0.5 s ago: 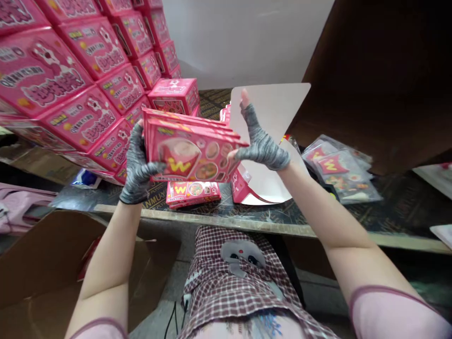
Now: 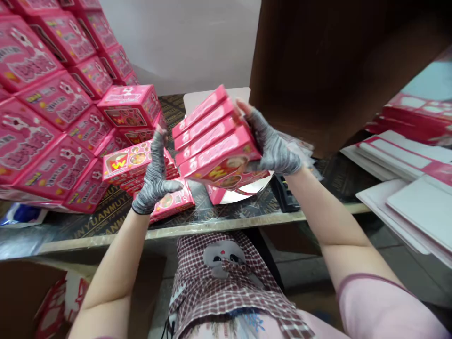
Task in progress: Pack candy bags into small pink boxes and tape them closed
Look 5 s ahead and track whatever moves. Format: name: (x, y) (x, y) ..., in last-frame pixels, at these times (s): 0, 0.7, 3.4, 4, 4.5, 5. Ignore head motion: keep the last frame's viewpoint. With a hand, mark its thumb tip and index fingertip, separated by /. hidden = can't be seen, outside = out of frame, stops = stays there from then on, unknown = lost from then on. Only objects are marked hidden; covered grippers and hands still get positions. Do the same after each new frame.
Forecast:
bunch of small pink candy boxes: (188, 166) (229, 166) (230, 176) (237, 191) (244, 203) (237, 199)
bunch of small pink candy boxes: (172, 200) (172, 200) (163, 199) (194, 178) (260, 132) (242, 161)
large pink lidded display box: (232, 185) (231, 176) (231, 175) (234, 184) (236, 193) (236, 183)
left hand: (196, 196)/(175, 141) (203, 189)/(202, 188) unknown

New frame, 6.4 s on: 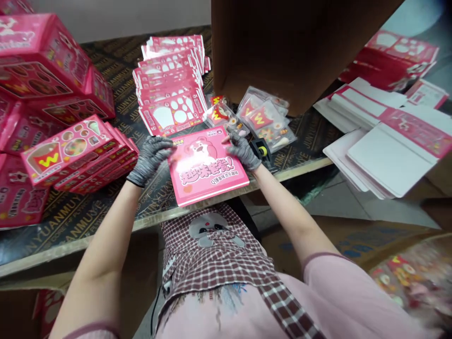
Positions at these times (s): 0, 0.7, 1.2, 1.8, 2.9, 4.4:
left hand: (174, 154)/(177, 150) (191, 196)/(192, 191) (217, 189)/(222, 184) (225, 184)/(236, 178) (221, 186)/(222, 184) (224, 183)/(230, 180)
right hand: (222, 148)/(216, 141) (239, 180)/(230, 174) (238, 190)/(231, 184) (267, 167)/(269, 166) (254, 186)/(244, 186) (271, 177)/(271, 179)

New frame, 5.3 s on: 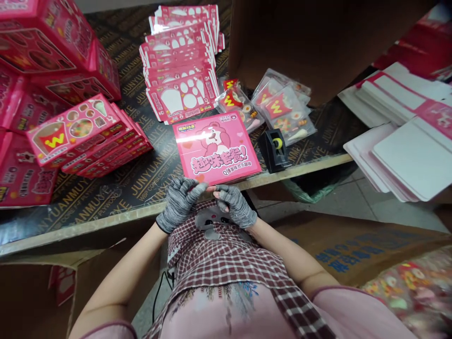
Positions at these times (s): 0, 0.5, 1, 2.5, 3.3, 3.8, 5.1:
large pink lidded display box: (215, 150) (216, 147) (222, 143) hidden outside stops
small stack of flat pink box blanks: (182, 97) (182, 97) (182, 97) (182, 97) (193, 138) (192, 140) (185, 121)
small pink windowed box: hidden hidden hidden hidden (194, 150) (197, 159) (173, 152)
clear candy bag: (239, 106) (239, 106) (239, 106) (239, 106) (239, 106) (239, 106) (232, 128)
left hand: (198, 190)/(205, 186) (206, 186)/(205, 180) (165, 171)/(165, 146) unknown
right hand: (214, 192)/(205, 194) (240, 179)/(240, 183) (256, 143)/(247, 146) (209, 161)/(209, 148) (215, 138)/(220, 129) (218, 143)/(221, 129) (236, 140)/(229, 118)

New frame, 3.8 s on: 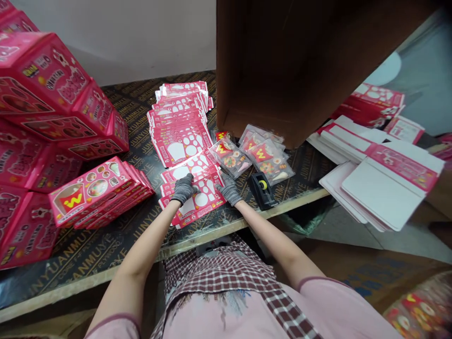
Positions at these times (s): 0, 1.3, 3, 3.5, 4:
small pink windowed box: (196, 200) (176, 199) (225, 192) (221, 200) (222, 207)
clear candy bag: (230, 157) (225, 179) (224, 169) hidden hidden
left hand: (198, 190)/(192, 180) (191, 213)/(175, 185) (213, 215)/(207, 200) (198, 193)/(204, 191) (208, 192)/(206, 192)
right hand: (214, 184)/(216, 172) (229, 188)/(222, 170) unknown

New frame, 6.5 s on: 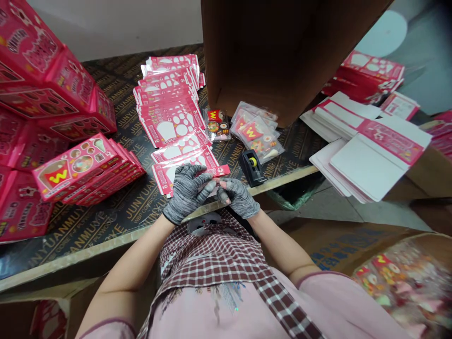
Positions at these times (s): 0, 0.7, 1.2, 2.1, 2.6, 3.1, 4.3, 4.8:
small pink windowed box: (210, 179) (211, 173) (204, 180) (207, 186) (212, 177) (212, 177) (214, 176) (194, 176)
left hand: (211, 182)/(210, 177) (191, 193)/(189, 184) (185, 169)/(187, 163) (197, 186)/(199, 181) (206, 179)/(212, 172) (206, 179)/(215, 171) (216, 176)/(215, 175) (175, 182)/(153, 161)

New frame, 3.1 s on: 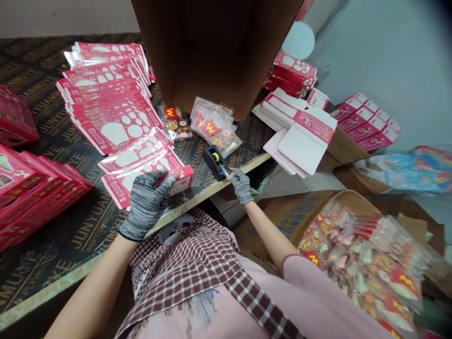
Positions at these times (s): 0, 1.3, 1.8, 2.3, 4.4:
small pink windowed box: (176, 180) (175, 179) (150, 184) outside outside
small pink windowed box: hidden hidden hidden (150, 179) (148, 193)
left hand: (166, 184)/(174, 174) (176, 180)/(175, 179) (125, 196)/(89, 176) outside (167, 204)/(159, 173)
right hand: (227, 173)/(228, 176) (182, 185)/(189, 188) (171, 186)/(164, 173) (173, 182)/(173, 168) unknown

